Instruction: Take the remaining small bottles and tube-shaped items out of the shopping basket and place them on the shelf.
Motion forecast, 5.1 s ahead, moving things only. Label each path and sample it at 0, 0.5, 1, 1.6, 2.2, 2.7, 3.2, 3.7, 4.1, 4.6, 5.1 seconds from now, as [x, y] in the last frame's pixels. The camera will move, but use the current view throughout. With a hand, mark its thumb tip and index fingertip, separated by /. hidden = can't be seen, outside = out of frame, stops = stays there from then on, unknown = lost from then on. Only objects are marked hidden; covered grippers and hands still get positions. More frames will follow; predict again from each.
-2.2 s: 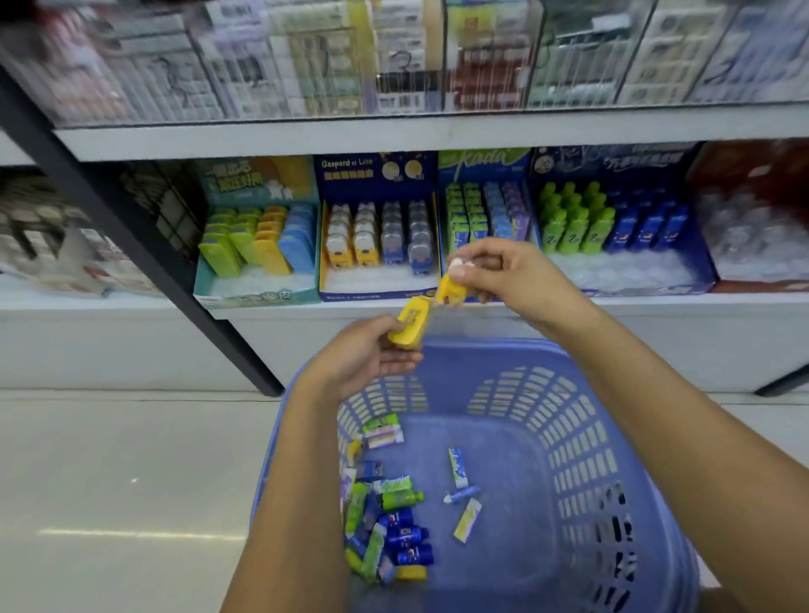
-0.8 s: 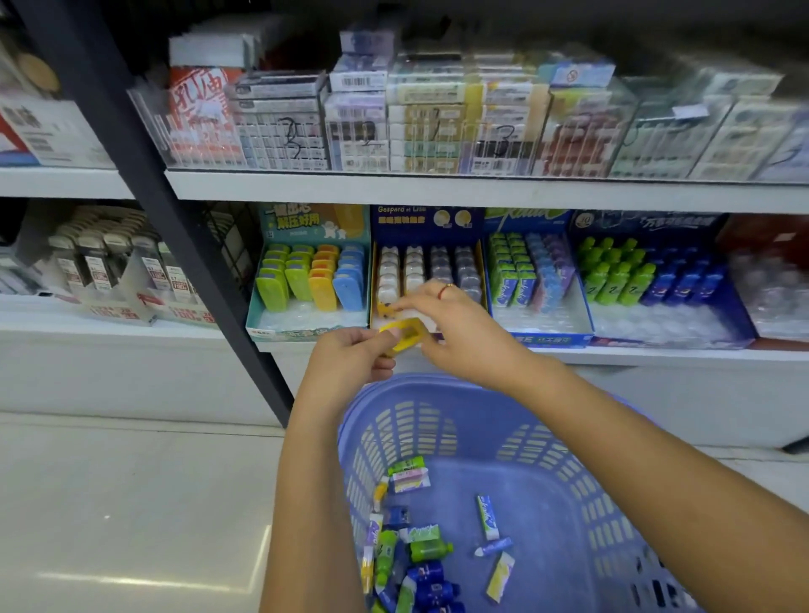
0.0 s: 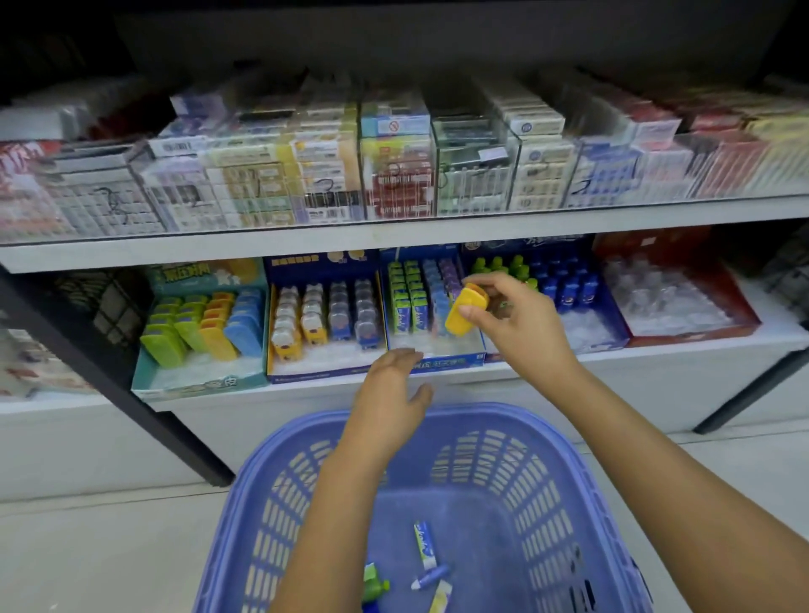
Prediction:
flat yellow eraser case: [465, 310] [303, 297] [221, 349] [210, 354] stops
green and blue gum-style eraser: [356, 576] [356, 576] [356, 576] [356, 576] [356, 576] [372, 570] [388, 563] [405, 533] [417, 503] [421, 369] [405, 312]
pink and blue gum-style eraser: [351, 521] [351, 521] [351, 521] [351, 521] [351, 521] [351, 521] [351, 521] [361, 516] [366, 510] [370, 406] [356, 379]
left hand: [427, 375]/[421, 344] [283, 353]/[270, 332] [226, 392]/[218, 369] [223, 394]/[216, 370] [247, 407]/[253, 431] [324, 539]/[328, 510] [334, 533]/[344, 521] [340, 532]/[350, 495] [366, 502]/[355, 518] [377, 416]/[366, 427] [367, 385]/[355, 390]
right hand: [463, 306]/[463, 283] [299, 297]/[304, 274] [218, 348]/[212, 326] [218, 335]/[210, 325] [267, 396]/[248, 372] [362, 567]/[362, 552] [400, 573]/[405, 562] [406, 544]/[419, 531] [421, 504]/[420, 501] [426, 369]/[430, 351] [407, 304]/[411, 293]

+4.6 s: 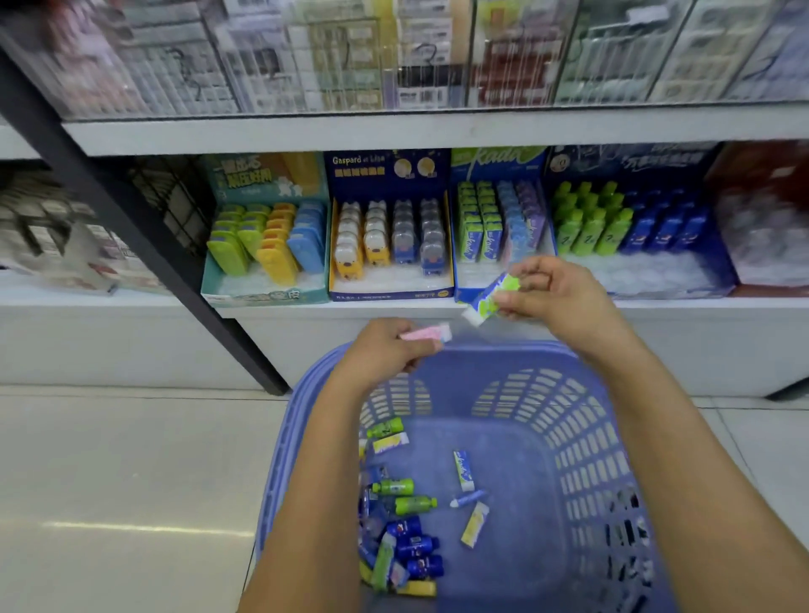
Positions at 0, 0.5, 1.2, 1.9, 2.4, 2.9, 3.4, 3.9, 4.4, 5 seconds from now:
green and blue gum-style eraser: [492, 298] [476, 236] [474, 243] [472, 249] stops
pink and blue gum-style eraser: [427, 334] [418, 304] [438, 283] [533, 240] [518, 254] stops
green and blue gum-style eraser: [464, 469] [464, 469] [464, 469] [464, 469] [464, 469] [464, 469] [461, 457] [497, 431] [515, 228] [494, 247]
purple and yellow gum-style eraser: [475, 525] [475, 525] [475, 525] [475, 525] [475, 525] [475, 525] [480, 515] [481, 476] [469, 345] [445, 306]
left hand: [438, 343]/[425, 353] [432, 310]/[420, 313] [457, 282]/[440, 295] [504, 326]/[492, 269] [504, 323]/[494, 271] [405, 449]/[406, 440] [474, 527]/[464, 508] [483, 483]/[464, 493] [463, 341]/[447, 343] [450, 293]/[456, 300]
right hand: [498, 298]/[505, 279] [481, 228]/[486, 216] [434, 281]/[449, 263] [551, 231]/[541, 214] [528, 250]/[519, 239] [467, 455]/[458, 422] [460, 469]/[462, 445] [495, 431]/[496, 431] [519, 224]/[522, 208] [492, 245]/[496, 233]

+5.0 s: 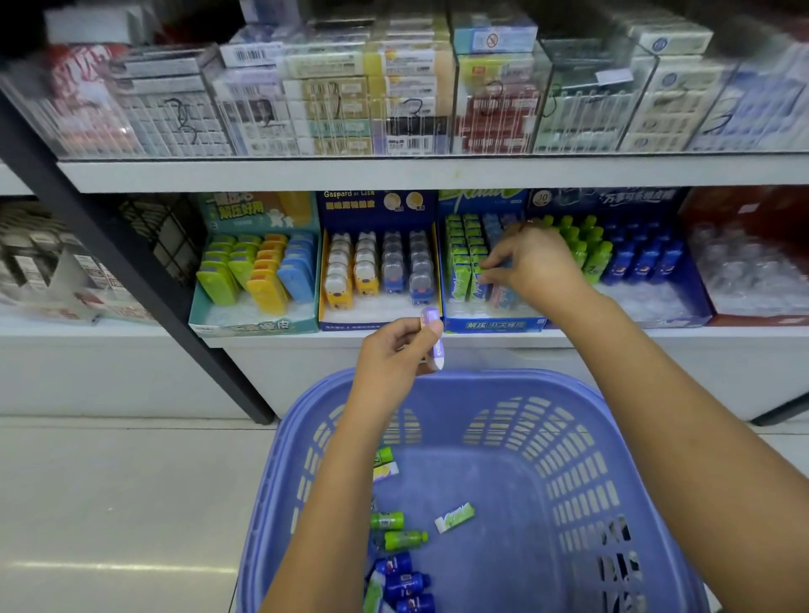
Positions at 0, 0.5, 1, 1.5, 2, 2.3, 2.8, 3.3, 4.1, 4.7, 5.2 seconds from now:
purple and yellow gum-style eraser: [434, 337] [449, 318] [527, 256] [520, 267] [522, 267] [522, 267] [522, 267] [522, 267] hidden hidden hidden
green and blue gum-style eraser: [455, 517] [455, 517] [455, 517] [455, 517] [455, 517] [455, 517] [446, 509] [460, 445] [496, 282] [464, 282] [462, 290]
purple and yellow gum-style eraser: [386, 470] [386, 470] [386, 470] [386, 470] [386, 470] [386, 470] [388, 469] [428, 467] [442, 338] [431, 318] [438, 319]
left hand: [438, 324]/[444, 331] [472, 319]/[451, 312] [499, 354]/[488, 300] [498, 350]/[489, 301] [412, 433]/[417, 433] [371, 497]/[367, 494] [369, 488]/[381, 461] [436, 449]/[431, 467] [437, 336]/[454, 335] [432, 333]/[439, 325] [439, 313]/[439, 312]
right hand: [479, 276]/[483, 264] [456, 319]/[452, 307] [536, 252]/[534, 242] [524, 257]/[520, 246] [458, 438]/[460, 424] [459, 520]/[442, 500] [453, 521]/[450, 514] [454, 438]/[449, 452] [502, 273]/[500, 256] [464, 274]/[467, 264] [463, 289]/[453, 270]

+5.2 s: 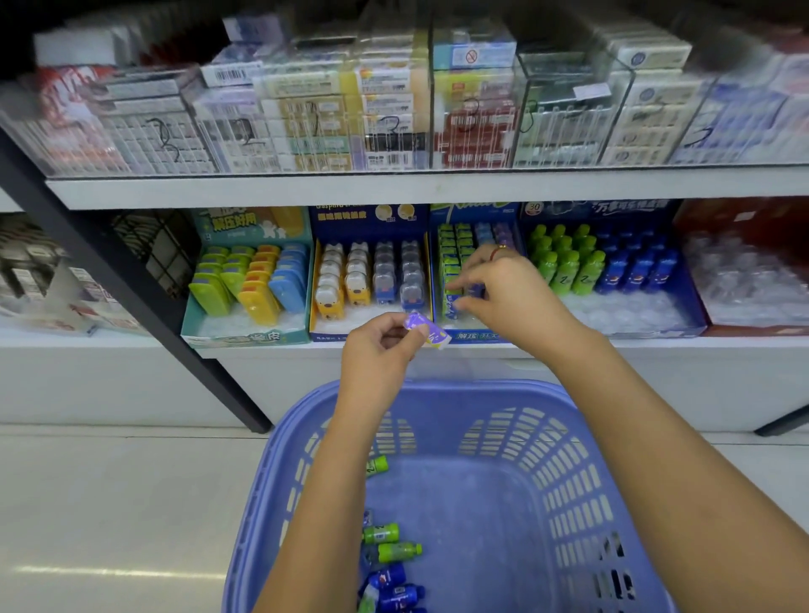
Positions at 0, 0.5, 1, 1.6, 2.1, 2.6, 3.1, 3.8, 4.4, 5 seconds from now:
purple and yellow gum-style eraser: [427, 330] [519, 268] [514, 280] [515, 287] stops
mini blue Pepsi bottle: [401, 597] [401, 597] [401, 597] [401, 597] [401, 597] [402, 599] [458, 492] [458, 335] [623, 275] [619, 287]
mini blue Pepsi bottle: [387, 578] [387, 578] [387, 578] [387, 578] [387, 578] [391, 582] [420, 511] [412, 361] [514, 341] [542, 326]
left hand: [427, 324]/[427, 323] [458, 322]/[459, 290] [463, 352]/[470, 314] [465, 363]/[469, 322] [372, 552]/[370, 544] [381, 577]/[379, 558] [425, 524]/[414, 532] [434, 342]/[438, 364] [508, 333]/[510, 340] [561, 336]/[550, 325]
right hand: [452, 300]/[442, 281] [523, 263]/[525, 245] [521, 278]/[516, 266] [525, 285]/[519, 268] [430, 588]/[424, 569] [415, 605]/[422, 582] [468, 489]/[466, 473] [457, 327]/[464, 315] [614, 277]/[626, 259] [609, 292]/[624, 277]

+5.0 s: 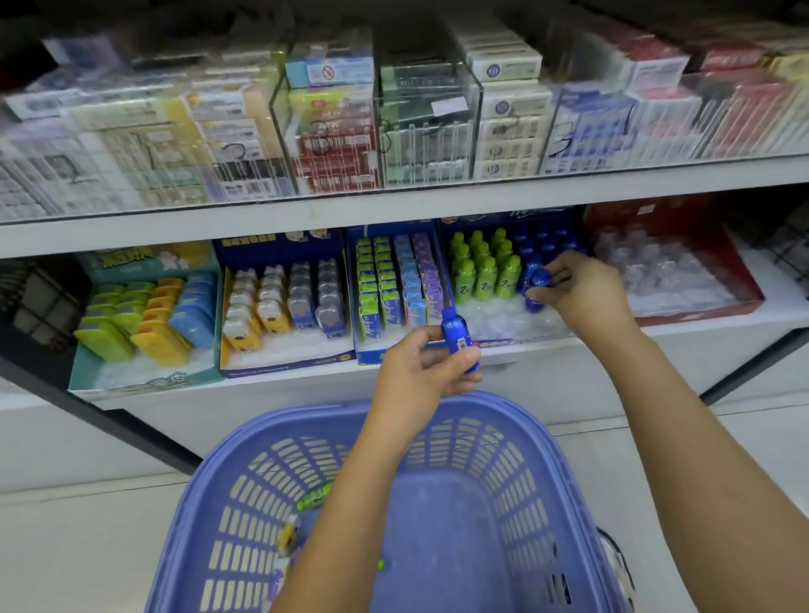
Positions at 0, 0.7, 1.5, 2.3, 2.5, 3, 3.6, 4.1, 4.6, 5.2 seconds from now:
mini blue Pepsi bottle: [459, 339] [516, 316] [566, 285] stops
mini blue Pepsi bottle: outside outside outside outside outside outside [373, 520] [448, 398] [501, 346] [599, 266]
small blue eraser with clear cap: hidden hidden hidden hidden hidden hidden hidden [397, 445] [455, 402] [471, 379]
left hand: [475, 348]/[465, 337] [508, 328]/[534, 326] [510, 374]/[507, 320] [354, 494]/[355, 495] [297, 592]/[291, 580] [309, 594]/[302, 584] [321, 538]/[313, 526] [430, 407]/[435, 429] [494, 365]/[492, 382] [488, 324]/[502, 352]
right hand: [530, 294]/[541, 278] [524, 302]/[504, 287] [564, 285]/[566, 268] [394, 464]/[393, 444] outside/[357, 581] outside [374, 525]/[370, 523] [425, 388]/[452, 390] [491, 322]/[486, 320] [587, 267]/[593, 249]

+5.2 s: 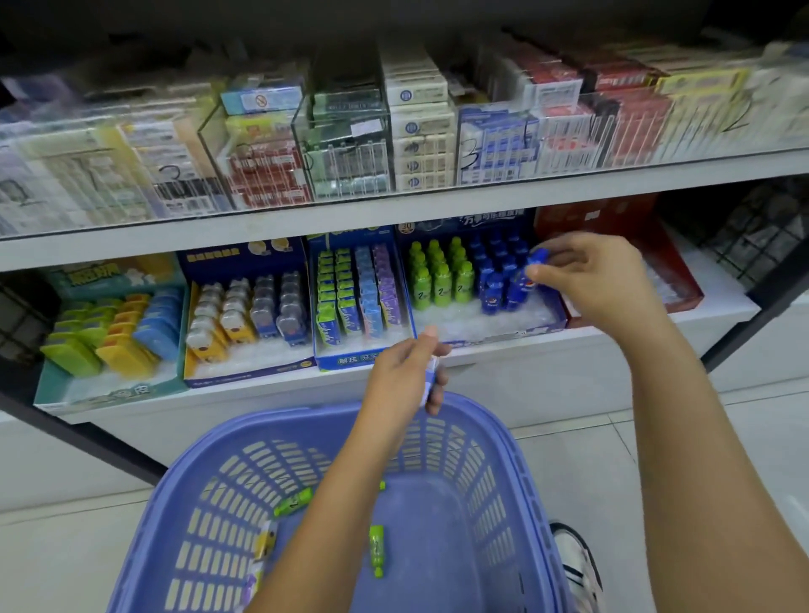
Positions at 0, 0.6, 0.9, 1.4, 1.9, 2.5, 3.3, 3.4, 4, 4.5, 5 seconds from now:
mini blue Pepsi bottle: [533, 268] [537, 284] stops
small blue eraser with clear cap: [429, 380] [417, 370] [420, 370] [422, 357] [318, 350] [274, 330] stops
mini green 7up bottle: [377, 549] [377, 549] [377, 549] [377, 549] [377, 549] [377, 549] [377, 549] [377, 549] [361, 532] [348, 461] [294, 400]
mini green 7up bottle: [293, 502] [293, 502] [293, 502] [293, 502] [293, 502] [293, 502] [293, 502] [293, 502] [311, 511] [309, 477] [257, 422]
left hand: [433, 326]/[450, 353] [411, 335]/[449, 346] [416, 344]/[452, 349] [415, 331]/[435, 332] [291, 336]/[326, 338] [256, 401]/[248, 356] [277, 488]/[286, 485] [279, 509]/[291, 488] [298, 515]/[297, 504] [330, 480]/[328, 478] [280, 409]/[286, 404]
right hand: [524, 269]/[529, 252] [538, 277]/[538, 262] [539, 279]/[539, 262] [531, 287]/[540, 260] [304, 362]/[295, 338] [256, 330]/[255, 317] [335, 516]/[342, 505] [357, 537]/[369, 523] [353, 532]/[368, 544] [344, 453]/[340, 447] [277, 392]/[290, 375]

